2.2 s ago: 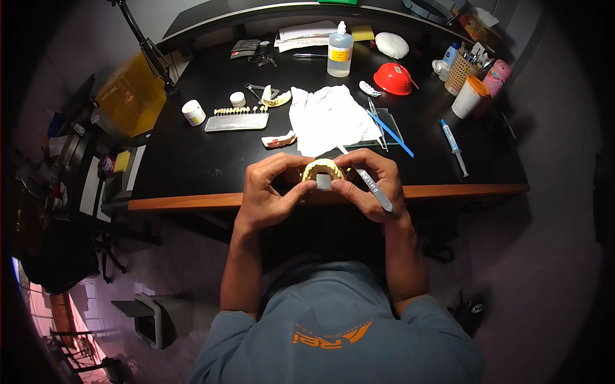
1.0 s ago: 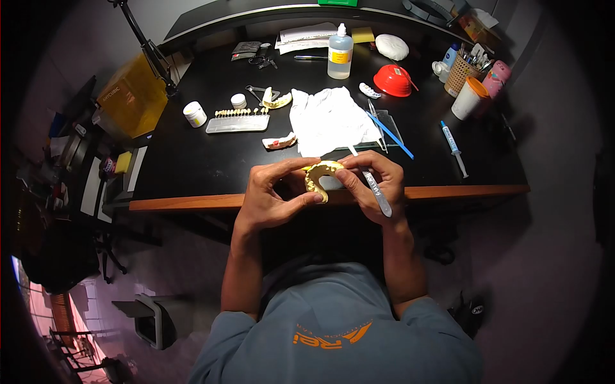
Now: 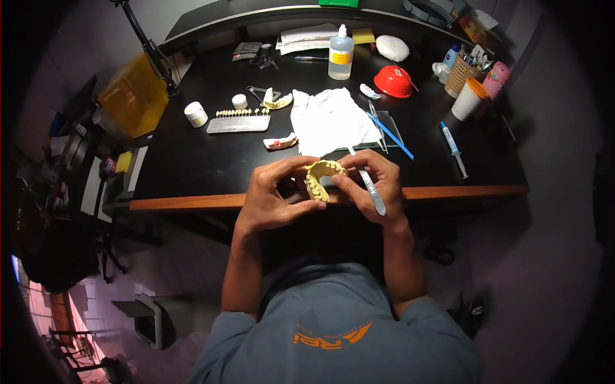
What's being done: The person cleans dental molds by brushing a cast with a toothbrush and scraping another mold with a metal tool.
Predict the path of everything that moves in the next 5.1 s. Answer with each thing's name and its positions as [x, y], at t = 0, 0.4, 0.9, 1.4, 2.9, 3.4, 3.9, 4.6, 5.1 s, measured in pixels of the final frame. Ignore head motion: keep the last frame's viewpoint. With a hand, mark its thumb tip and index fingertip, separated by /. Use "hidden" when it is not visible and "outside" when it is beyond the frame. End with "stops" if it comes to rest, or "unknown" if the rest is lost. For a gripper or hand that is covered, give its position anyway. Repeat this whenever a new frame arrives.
yellow horseshoe-shaped dental cast: [316, 175] [316, 175] [317, 175] [317, 175] [317, 177] [270, 158] [244, 155] [242, 150] [242, 150]
left hand: [326, 207]/[316, 159] [325, 207]/[316, 161] [323, 205]/[319, 161] [323, 208]/[322, 164] [324, 207]/[319, 162] [282, 182]/[266, 145] [252, 174]/[237, 147] [217, 160]/[219, 160] [249, 147]/[240, 156]

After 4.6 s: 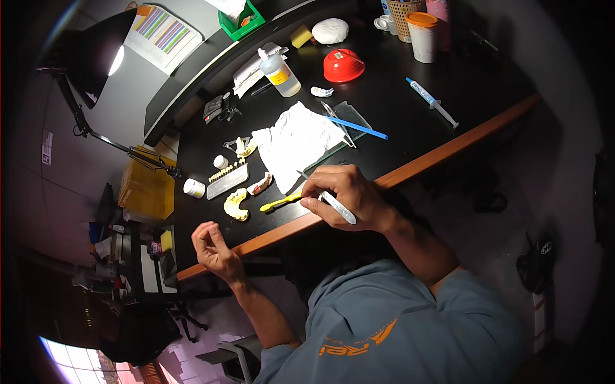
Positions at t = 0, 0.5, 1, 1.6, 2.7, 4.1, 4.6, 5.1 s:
metal scalpel: [330, 200] [331, 200] [330, 199] [328, 197] [330, 196] [339, 153] [332, 141] [287, 105]
pale yellow and white dental mold: [246, 148] [246, 148] [246, 148] [248, 147] [230, 141] [223, 144] [229, 144] [240, 140]
clear glass slab: [349, 126] [349, 126] [349, 126] [349, 126] [349, 126] [317, 134] [299, 127] [259, 171]
white cloth: [294, 143] [294, 143] [294, 143] [294, 143] [294, 143] [284, 149] [280, 139] [269, 153]
left hand: [214, 225]/[216, 224] [232, 204]/[229, 214] [224, 176]/[218, 172] [245, 158]/[238, 150] [233, 147]/[229, 145] [224, 147]/[224, 149] [229, 146]/[227, 148] [244, 150]/[239, 146]
right hand: [307, 202]/[309, 197] [304, 200]/[310, 196] [304, 201]/[308, 196] [304, 198]/[305, 195] [306, 200]/[307, 198] [327, 159]/[325, 155] [322, 141]/[321, 138] [259, 113]/[266, 113]

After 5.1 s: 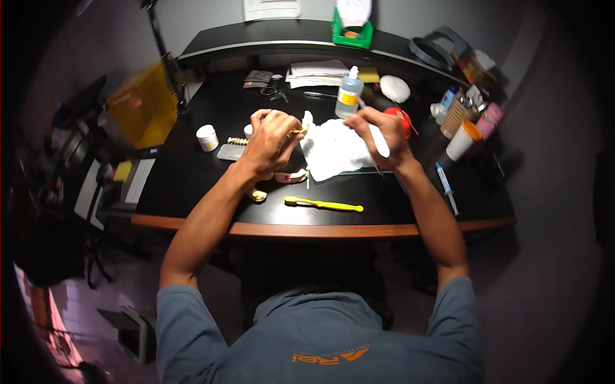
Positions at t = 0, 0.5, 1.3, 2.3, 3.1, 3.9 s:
metal scalpel: [375, 132] [359, 151] [359, 157] [355, 165] [367, 154] [355, 168]
pale yellow and white dental mold: [302, 127] [329, 139] [321, 140] [326, 145] [321, 143] [319, 145]
left hand: [300, 138]/[299, 132] [318, 157]/[325, 149] [315, 142]/[317, 128] [315, 157]/[327, 136] [308, 157]/[314, 138] [313, 153]/[319, 135]
right hand: [351, 122]/[350, 124] [334, 149]/[336, 137] [334, 146]/[336, 140] [333, 147]/[335, 141] [348, 131]/[343, 128] [330, 153]/[333, 146]

